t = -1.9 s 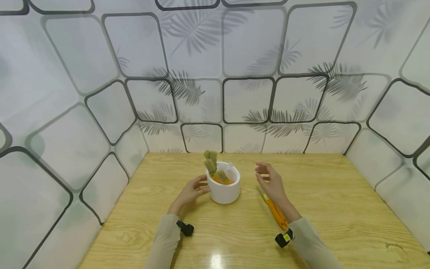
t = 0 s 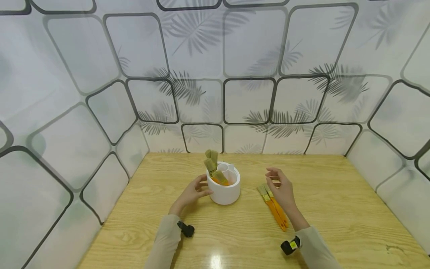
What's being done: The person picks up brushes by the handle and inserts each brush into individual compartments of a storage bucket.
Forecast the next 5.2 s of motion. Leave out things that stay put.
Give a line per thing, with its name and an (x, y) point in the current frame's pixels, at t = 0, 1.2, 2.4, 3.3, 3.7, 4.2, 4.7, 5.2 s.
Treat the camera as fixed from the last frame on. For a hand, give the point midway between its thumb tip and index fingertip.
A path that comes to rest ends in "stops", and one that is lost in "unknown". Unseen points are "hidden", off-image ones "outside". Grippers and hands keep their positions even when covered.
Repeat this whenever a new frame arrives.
right hand: (267, 173) (272, 174) (274, 180) (275, 186) (275, 189) (274, 192) (274, 195) (273, 196)

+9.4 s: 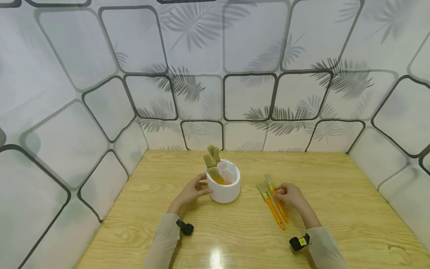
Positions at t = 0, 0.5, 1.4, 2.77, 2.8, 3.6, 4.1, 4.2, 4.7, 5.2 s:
orange-handled paintbrush: (277, 199) (277, 195) (274, 191) (272, 187) (272, 187) (267, 183) (263, 179) (262, 179) (258, 177) (256, 175)
right hand: (275, 192) (274, 189) (272, 185) (270, 181) (270, 181) (264, 177) (261, 175) (260, 175) (257, 172) (254, 171)

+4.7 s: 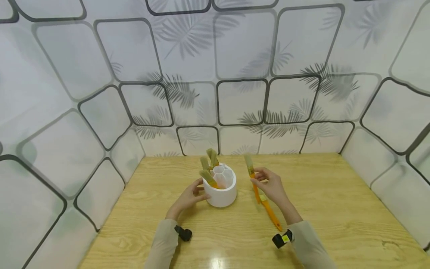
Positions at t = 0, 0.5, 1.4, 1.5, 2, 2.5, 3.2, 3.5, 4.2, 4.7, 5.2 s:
orange-handled paintbrush: (253, 179) (251, 177) (248, 173) (248, 173) (246, 170) (245, 169) (243, 167) (242, 166) (238, 165) (237, 164) (235, 165)
right hand: (252, 174) (249, 173) (247, 171) (247, 171) (246, 169) (244, 168) (242, 167) (242, 166) (238, 165) (237, 165) (234, 166)

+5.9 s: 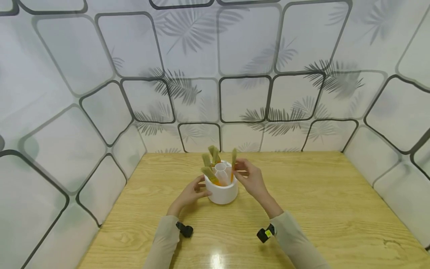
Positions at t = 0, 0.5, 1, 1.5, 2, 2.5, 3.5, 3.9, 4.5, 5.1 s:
orange-handled paintbrush: (233, 165) (231, 167) (232, 167) (232, 168) (230, 169) (229, 170) (215, 181) stops
right hand: (233, 167) (232, 168) (233, 169) (233, 170) (233, 171) (232, 172) (237, 170) (239, 169) (241, 170) (244, 171)

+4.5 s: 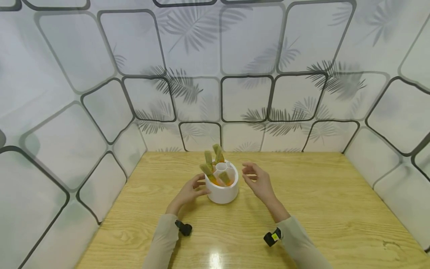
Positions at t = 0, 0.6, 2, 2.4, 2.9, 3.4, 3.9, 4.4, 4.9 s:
right hand: (242, 169) (245, 170) (252, 174) (254, 175) (255, 178) (256, 182) (257, 185) (259, 188) (261, 190)

